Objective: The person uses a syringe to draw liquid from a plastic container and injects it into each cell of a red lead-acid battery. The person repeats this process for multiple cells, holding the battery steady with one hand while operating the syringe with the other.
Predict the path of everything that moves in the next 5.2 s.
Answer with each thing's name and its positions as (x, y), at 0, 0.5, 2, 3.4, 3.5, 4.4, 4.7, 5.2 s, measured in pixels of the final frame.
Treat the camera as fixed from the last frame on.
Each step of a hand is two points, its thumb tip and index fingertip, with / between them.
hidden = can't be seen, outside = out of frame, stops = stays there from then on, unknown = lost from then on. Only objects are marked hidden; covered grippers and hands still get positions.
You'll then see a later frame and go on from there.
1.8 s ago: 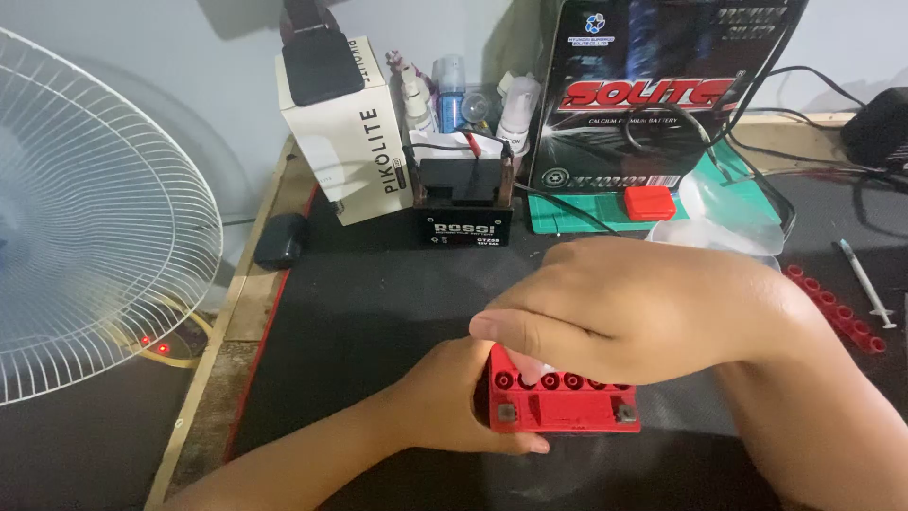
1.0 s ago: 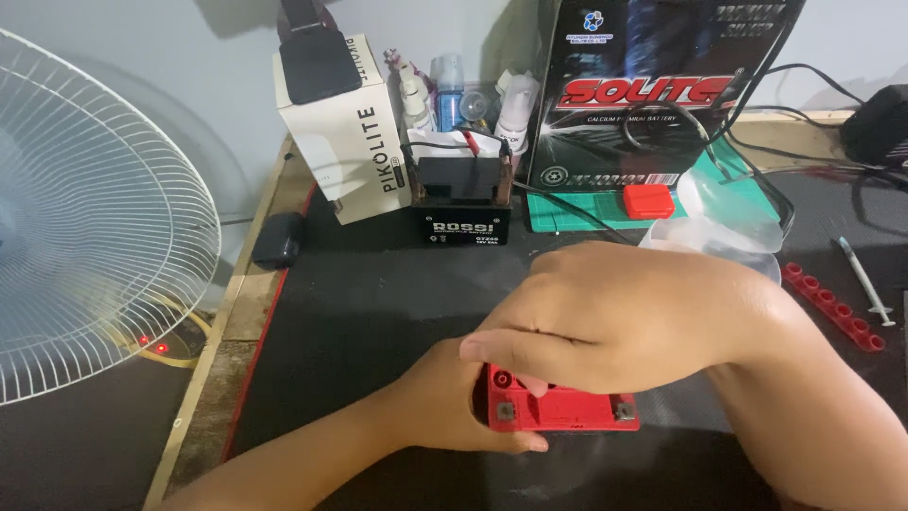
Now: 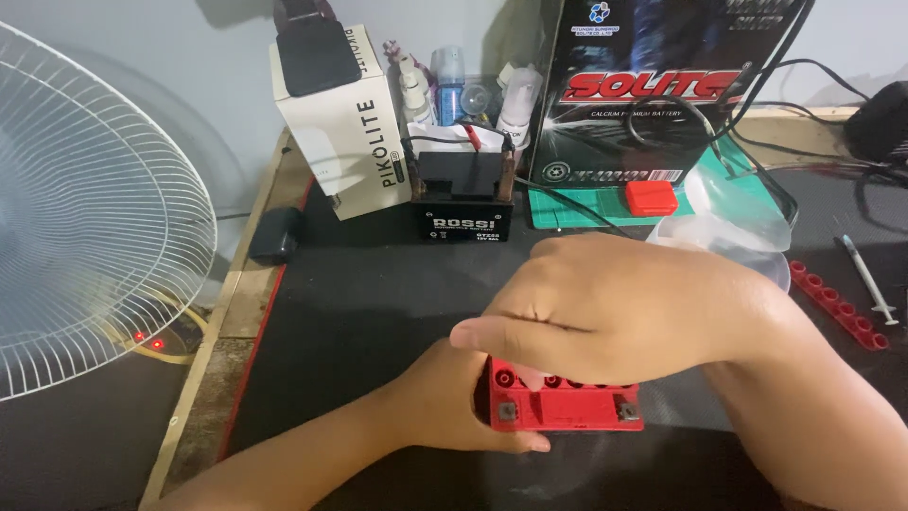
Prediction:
clear syringe with blue needle hub: (532, 376) (534, 376) (532, 378) (810, 207) (805, 206) (739, 221) (725, 214) (737, 230)
red-topped lead-acid battery: (566, 395) (565, 393) (567, 396) (553, 377) (554, 377) (558, 381) stops
left hand: (542, 449)/(549, 334) (539, 447)/(541, 350) (540, 447)/(549, 336) (536, 442)/(532, 331) (541, 445)/(533, 332) stops
right hand: (463, 340)/(570, 355) (464, 340)/(547, 368) (454, 338)/(560, 339) (852, 181)/(844, 210) (885, 144)/(862, 200) (755, 190)/(724, 210) (742, 190)/(739, 188) (735, 201)/(744, 205)

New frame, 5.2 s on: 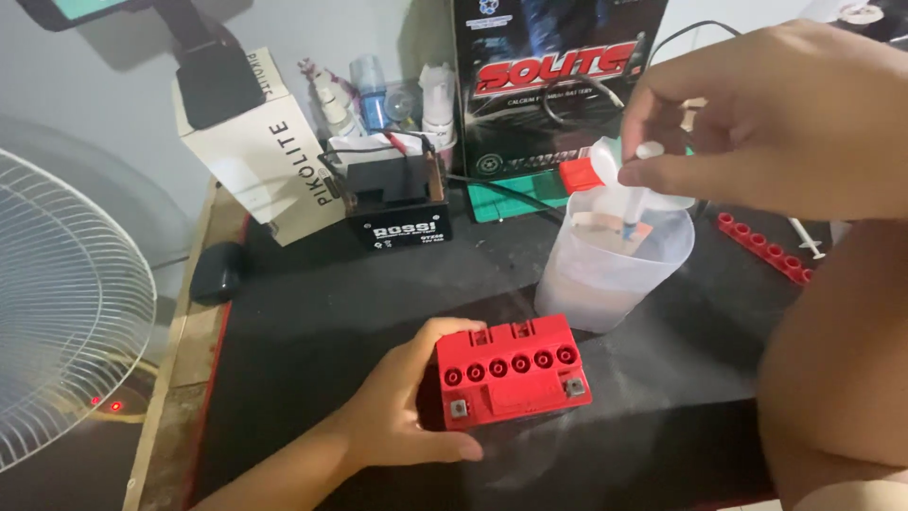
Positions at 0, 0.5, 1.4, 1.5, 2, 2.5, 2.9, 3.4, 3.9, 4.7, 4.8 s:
clear syringe with blue needle hub: (638, 196) (605, 209) (625, 220) (621, 223) (606, 213) (616, 194) (613, 179) (616, 163) (623, 160) (632, 157) (630, 158)
left hand: (477, 450)/(482, 330) (427, 390)/(482, 293) (600, 366)/(621, 225) (602, 364)/(618, 228) (605, 343)/(605, 229) (613, 330)/(606, 237) (610, 325)/(602, 233) (613, 322)/(599, 219) (615, 321)/(599, 213) (618, 311)/(610, 215) (616, 313)/(611, 215)
right hand: (630, 169)/(641, 172) (624, 187)/(622, 192) (618, 207)/(607, 171) (617, 209)/(607, 180) (601, 205)/(602, 166) (619, 180)/(618, 114) (608, 174)/(607, 104) (639, 155)/(603, 78) (650, 158)/(628, 75) (653, 162)/(609, 73) (655, 161)/(612, 71)

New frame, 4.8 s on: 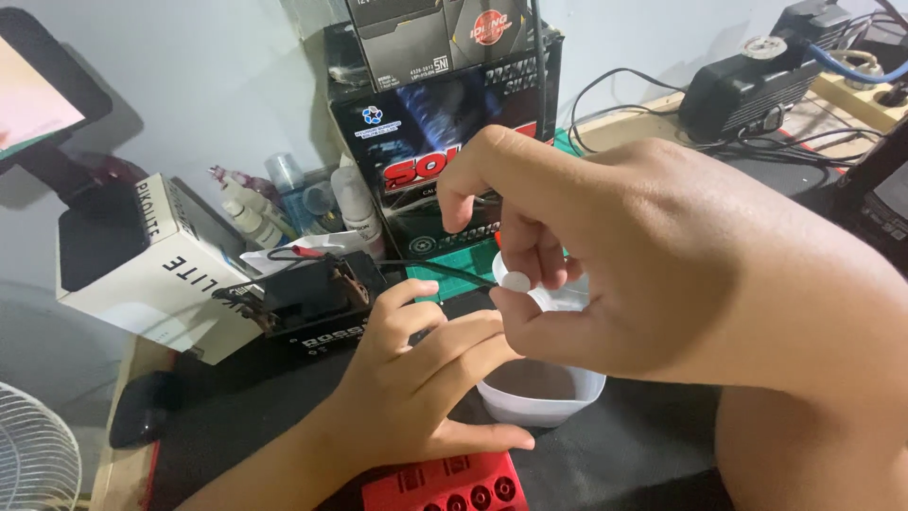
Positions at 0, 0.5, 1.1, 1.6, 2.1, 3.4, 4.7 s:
clear syringe with blue needle hub: (516, 287) (516, 288) (506, 321) (499, 315) (500, 315) (682, 486) outside
red-topped lead-acid battery: (447, 493) (447, 493) (447, 493) (447, 493) (447, 493) (447, 493) outside
left hand: (539, 440)/(515, 336) (543, 457)/(516, 346) (535, 457)/(510, 341) (530, 452)/(507, 335) (532, 454)/(505, 334) outside/(402, 479) outside/(411, 484)
right hand: (529, 309)/(465, 220) (538, 301)/(469, 221) (503, 296)/(461, 217) (498, 282)/(458, 204) (495, 276)/(479, 236) unknown

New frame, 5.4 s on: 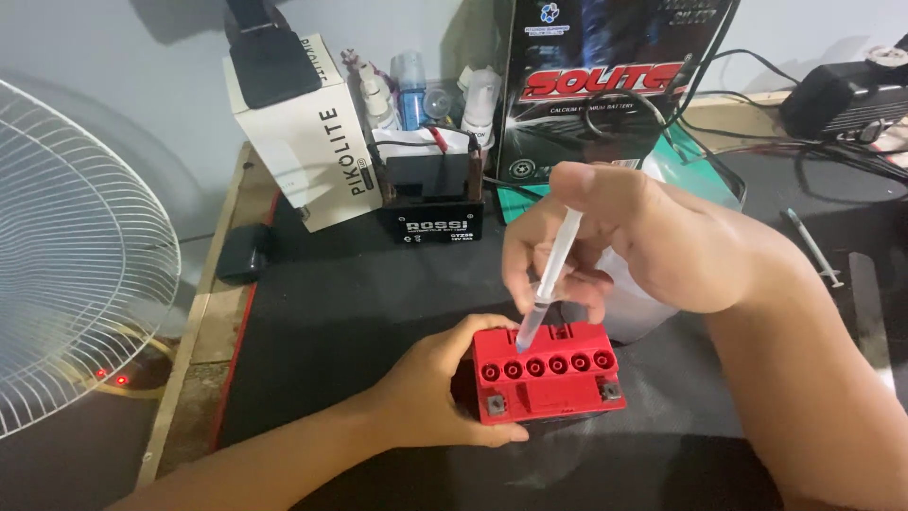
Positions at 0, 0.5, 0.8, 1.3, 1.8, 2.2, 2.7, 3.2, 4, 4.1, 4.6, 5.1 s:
clear syringe with blue needle hub: (550, 277) (536, 299) (520, 325) (520, 338) (516, 318) (519, 322) (519, 330) (532, 338) (535, 329) (534, 320) (530, 327) (524, 335)
left hand: (516, 442)/(517, 331) (516, 442)/(514, 332) (517, 442)/(509, 337) (504, 403)/(507, 334) (514, 369)/(507, 351) (509, 370)/(513, 358) (510, 375)/(508, 351) (533, 479)/(519, 329) (529, 443)/(517, 342) stops
right hand: (568, 182)/(577, 288) (532, 206)/(531, 333) (496, 236)/(515, 353) (494, 249)/(518, 353) (490, 233)/(566, 354) (496, 248)/(540, 393) (493, 259)/(555, 381) (499, 282)/(577, 386) (508, 261)/(533, 367) (506, 247)/(536, 371) (496, 263)/(622, 351) (486, 273)/(606, 340)

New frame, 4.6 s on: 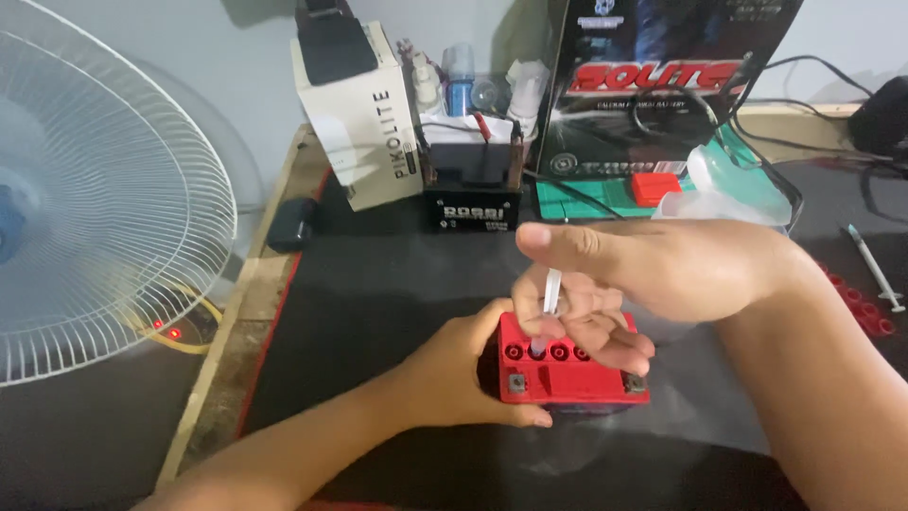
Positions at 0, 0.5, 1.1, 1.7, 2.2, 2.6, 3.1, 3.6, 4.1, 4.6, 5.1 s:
clear syringe with blue needle hub: (549, 302) (543, 310) (547, 307) (546, 306) (548, 309) (555, 320) (563, 340) (571, 363) (658, 305) (597, 327) (569, 314)
red-topped lead-acid battery: (572, 359) (570, 360) (572, 360) (573, 362) (577, 361) (571, 370) (573, 406) (568, 402) (571, 385) (571, 385) (569, 362)
left hand: (542, 426)/(539, 330) (540, 426)/(536, 327) (544, 423)/(537, 327) (547, 421)/(542, 317) (565, 425)/(584, 317) (544, 428)/(536, 323) (551, 433)/(543, 361) (572, 427)/(556, 379) (536, 441)/(540, 327) (536, 441)/(537, 329) (538, 426)/(533, 319)
right hand: (521, 238)/(640, 332) (510, 248)/(624, 321) (516, 250)/(559, 344) (508, 249)/(542, 349) (503, 255)/(560, 352) (513, 274)/(571, 363) (578, 373)/(687, 429) (545, 335)/(663, 423) (666, 224)/(708, 353) (572, 286)/(638, 385) (536, 269)/(589, 364)

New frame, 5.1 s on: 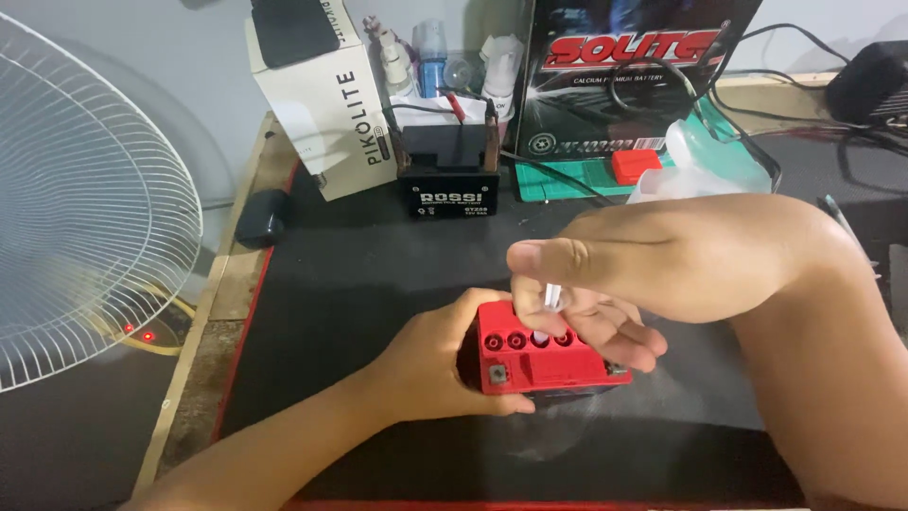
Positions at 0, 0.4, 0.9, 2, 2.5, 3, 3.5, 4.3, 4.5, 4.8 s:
clear syringe with blue needle hub: (550, 304) (550, 296) (550, 302) (547, 308) (543, 335) (543, 335) (681, 253) (770, 202) (752, 183) (734, 181)
left hand: (523, 416)/(515, 307) (524, 415)/(517, 305) (524, 415)/(516, 303) (522, 414)/(514, 307) (526, 413)/(514, 299) (522, 413)/(509, 307) (506, 426)/(489, 282) (430, 389)/(436, 345) (430, 383)/(443, 326) (409, 383)/(418, 344)
right hand: (515, 258)/(572, 353) (503, 256)/(619, 360) (506, 258)/(575, 354) (500, 276)/(571, 347) (486, 295)/(591, 353) (514, 298)/(605, 331) (709, 224)/(785, 270) (814, 245)/(823, 248) (785, 166)/(770, 236) (750, 146)/(696, 194)

